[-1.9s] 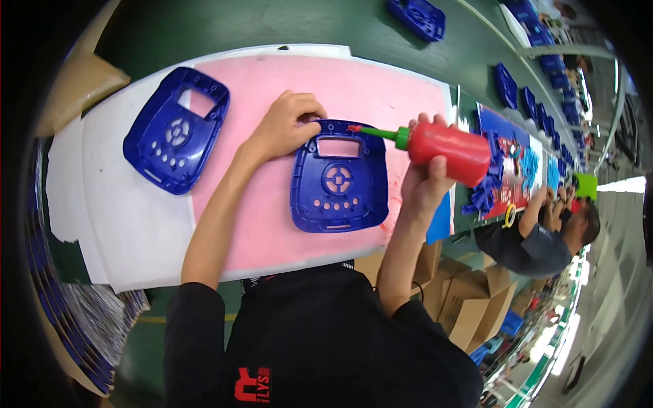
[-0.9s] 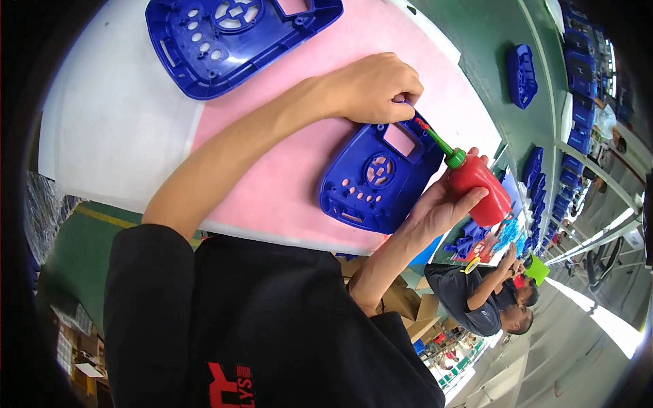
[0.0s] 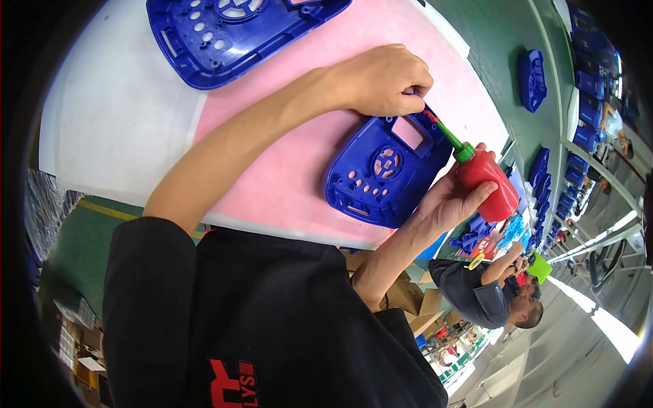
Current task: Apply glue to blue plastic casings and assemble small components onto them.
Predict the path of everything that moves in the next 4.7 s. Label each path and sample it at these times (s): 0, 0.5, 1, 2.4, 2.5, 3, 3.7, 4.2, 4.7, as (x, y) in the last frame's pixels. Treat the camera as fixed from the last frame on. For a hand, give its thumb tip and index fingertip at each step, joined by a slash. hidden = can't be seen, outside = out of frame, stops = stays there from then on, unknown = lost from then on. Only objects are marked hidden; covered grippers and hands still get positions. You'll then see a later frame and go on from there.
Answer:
red glue bottle with green nozzle: (486, 185) (486, 184) (486, 184) (486, 191) (486, 191) (487, 191) (487, 192) (487, 197) (485, 206)

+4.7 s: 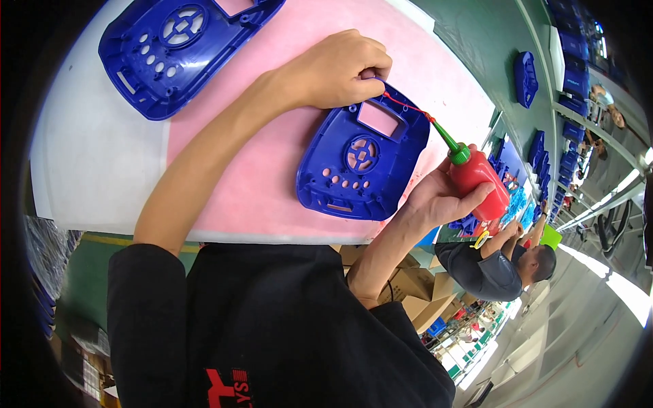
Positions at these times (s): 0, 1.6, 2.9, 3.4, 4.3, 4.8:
red glue bottle with green nozzle: (476, 184) hidden (467, 173) stops

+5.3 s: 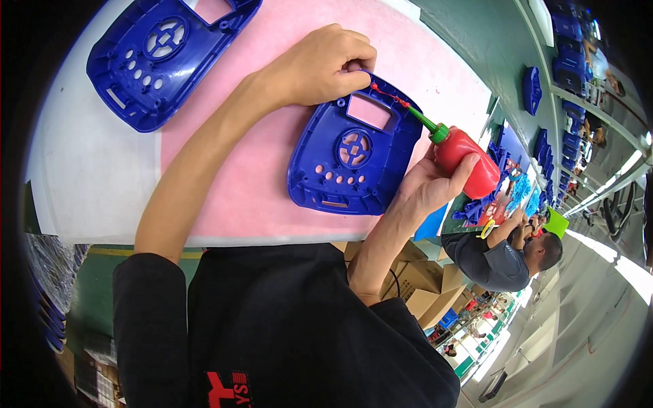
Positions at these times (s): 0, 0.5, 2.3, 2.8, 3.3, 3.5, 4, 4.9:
right hand: (479, 159)/(475, 148) (485, 167)/(478, 155) (482, 163)/(477, 153) (487, 176)/(479, 158) (485, 169)/(479, 154) stops

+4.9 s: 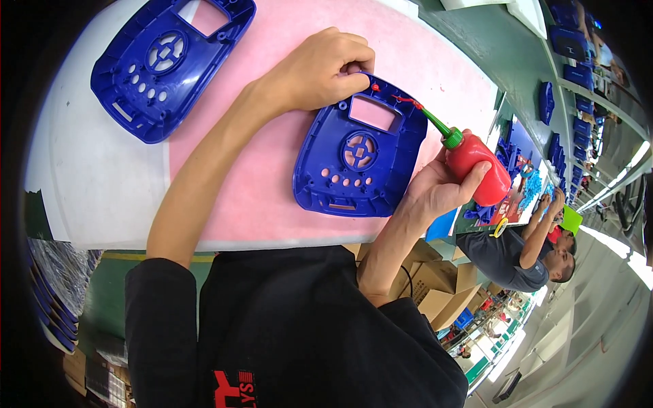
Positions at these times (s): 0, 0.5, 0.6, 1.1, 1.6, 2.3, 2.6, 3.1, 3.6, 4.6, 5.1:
red glue bottle with green nozzle: (476, 167) (477, 168) (476, 167) (477, 166) (474, 159) (465, 154) (461, 151) (476, 164) (474, 165) (480, 171) (538, 210)
right hand: (492, 167)/(487, 153) (494, 168)/(486, 154) (492, 167)/(485, 152) (493, 168)/(487, 148) (482, 156)/(486, 139) (460, 143)/(481, 133) (455, 139)/(476, 128) (476, 158)/(491, 143) (475, 160)/(489, 149) (486, 165)/(493, 155) (557, 228)/(551, 189)

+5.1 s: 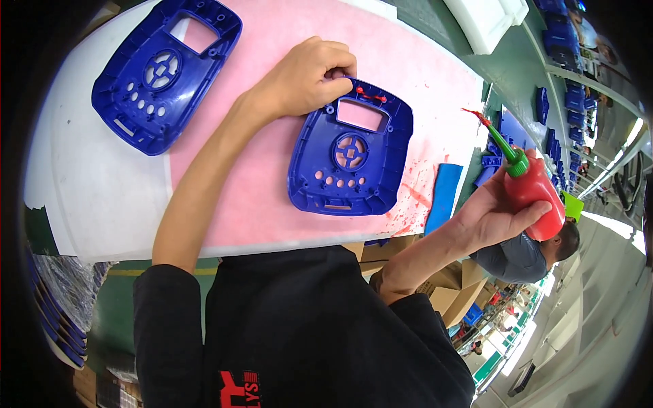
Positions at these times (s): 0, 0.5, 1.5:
red glue bottle with green nozzle: (532, 195) (498, 173) (464, 157)
right hand: (552, 210)/(543, 173) (515, 178)/(507, 152) (468, 147)/(473, 140)

